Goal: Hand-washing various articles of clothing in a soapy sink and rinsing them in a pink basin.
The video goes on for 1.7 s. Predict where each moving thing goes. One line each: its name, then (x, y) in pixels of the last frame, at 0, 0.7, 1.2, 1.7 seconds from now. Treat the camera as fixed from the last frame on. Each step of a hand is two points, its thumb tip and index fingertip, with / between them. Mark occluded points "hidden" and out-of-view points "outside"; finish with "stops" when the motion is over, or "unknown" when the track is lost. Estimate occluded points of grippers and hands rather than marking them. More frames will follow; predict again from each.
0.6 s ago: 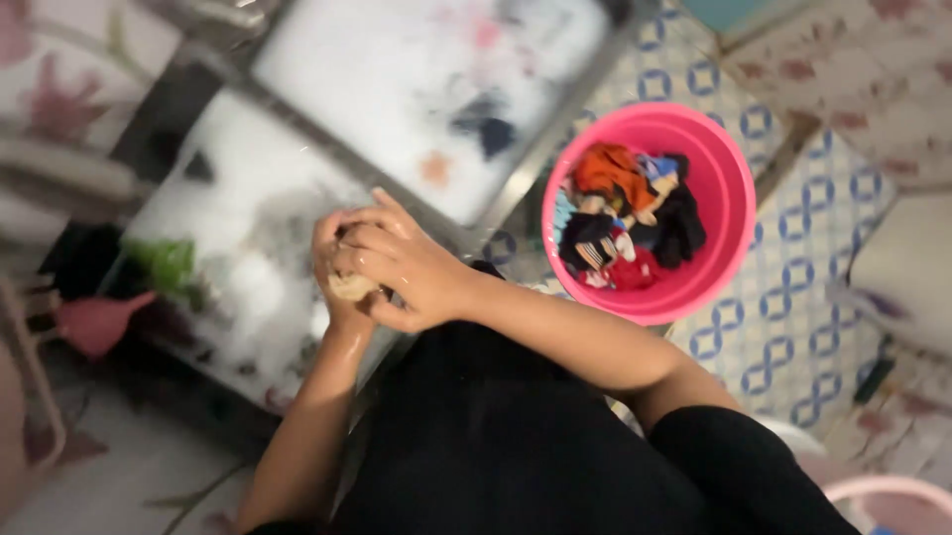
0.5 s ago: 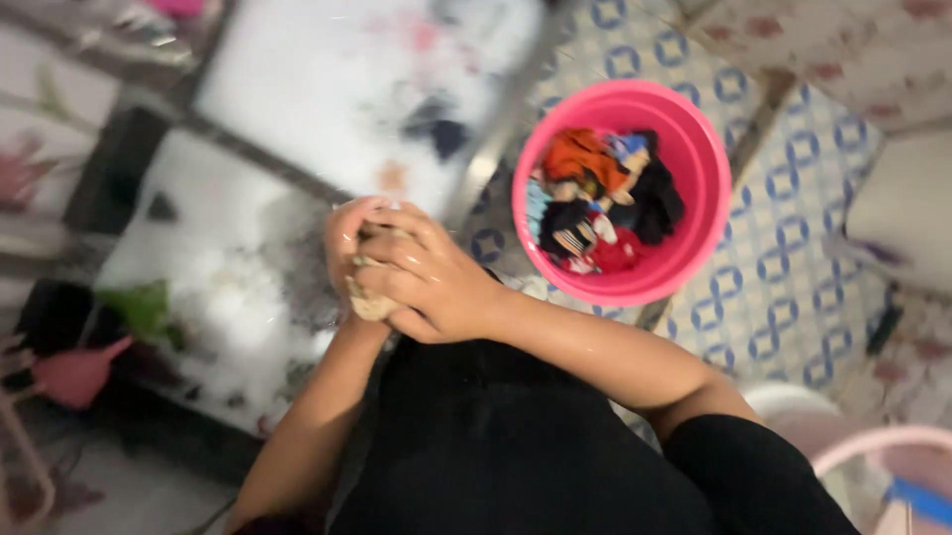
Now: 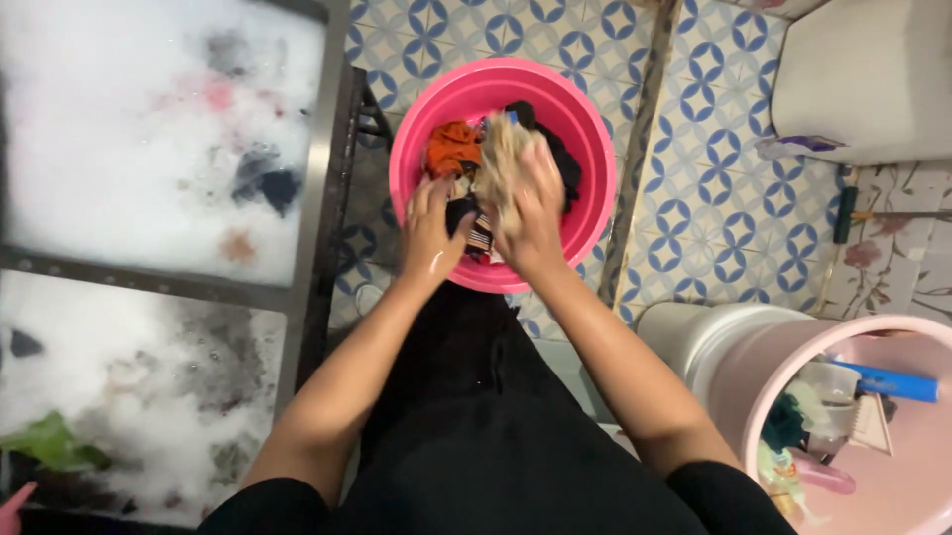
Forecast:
small beige garment: (503, 175) (510, 127) stops
left hand: (473, 225)/(445, 185) (454, 249)/(442, 220) (141, 406)/(132, 389) (183, 420)/(184, 404)
right hand: (481, 210)/(504, 180) (504, 235)/(506, 212) (197, 388)/(158, 382) (251, 367)/(250, 343)

